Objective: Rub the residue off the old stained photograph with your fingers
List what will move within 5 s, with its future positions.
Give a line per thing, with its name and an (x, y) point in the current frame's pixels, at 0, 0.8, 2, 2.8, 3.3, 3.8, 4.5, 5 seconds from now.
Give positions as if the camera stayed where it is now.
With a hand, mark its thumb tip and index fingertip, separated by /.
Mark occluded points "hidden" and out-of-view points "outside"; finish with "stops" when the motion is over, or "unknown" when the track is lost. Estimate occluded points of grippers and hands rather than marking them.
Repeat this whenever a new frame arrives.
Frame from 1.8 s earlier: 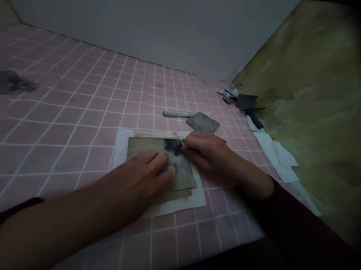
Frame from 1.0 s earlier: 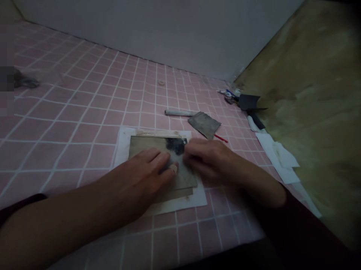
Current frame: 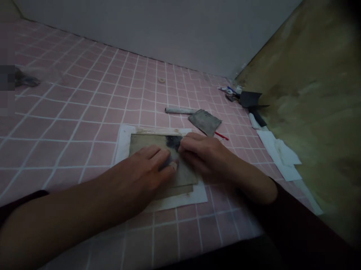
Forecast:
left hand: (163, 176)/(174, 170) (163, 177)/(173, 171) (162, 176)/(173, 171) (164, 176)/(169, 174) (164, 175)/(172, 171) (165, 175)/(175, 168) (164, 176)/(169, 175) (164, 175)/(171, 172)
right hand: (189, 158)/(192, 166) (188, 165)/(195, 173) (188, 166)/(195, 173) (188, 168)/(192, 176) (190, 168)/(195, 176) (193, 169)/(200, 176) (189, 170)/(193, 178) (189, 167)/(193, 175)

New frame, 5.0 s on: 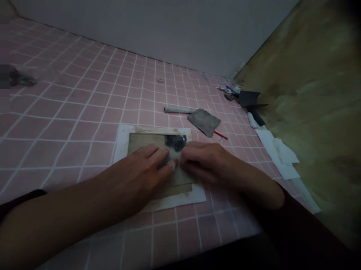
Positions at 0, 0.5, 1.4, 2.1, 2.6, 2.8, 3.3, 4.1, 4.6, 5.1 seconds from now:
small pale ring: hidden hidden hidden (196, 150) (192, 152) (189, 153) (186, 148) (185, 145) (182, 150) (178, 145)
right hand: (186, 165)/(190, 173) (190, 167)/(195, 174) (191, 153)/(194, 161) (196, 146)/(197, 146) (192, 149)/(193, 149) (189, 155)/(191, 147) (187, 152)/(187, 149) (188, 148)/(184, 148) (183, 151)/(183, 150) (177, 145)/(181, 144)

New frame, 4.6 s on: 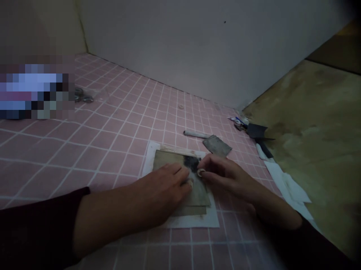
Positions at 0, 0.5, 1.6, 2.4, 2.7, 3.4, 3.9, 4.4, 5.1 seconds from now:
right hand: (202, 174)/(201, 172) (198, 168)/(201, 166) (199, 173)/(203, 179) (199, 172)/(202, 178) (200, 172)/(203, 179) (201, 173)/(205, 180) (199, 172)/(200, 177) (202, 173)/(204, 178) (202, 168)/(203, 167)

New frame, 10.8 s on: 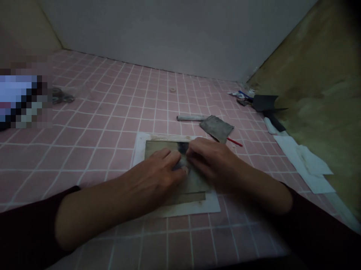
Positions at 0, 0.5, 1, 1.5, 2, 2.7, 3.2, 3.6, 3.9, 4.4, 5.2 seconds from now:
small pale ring: hidden (198, 154) hidden hidden hidden hidden hidden (194, 153) (191, 154) (192, 153) hidden

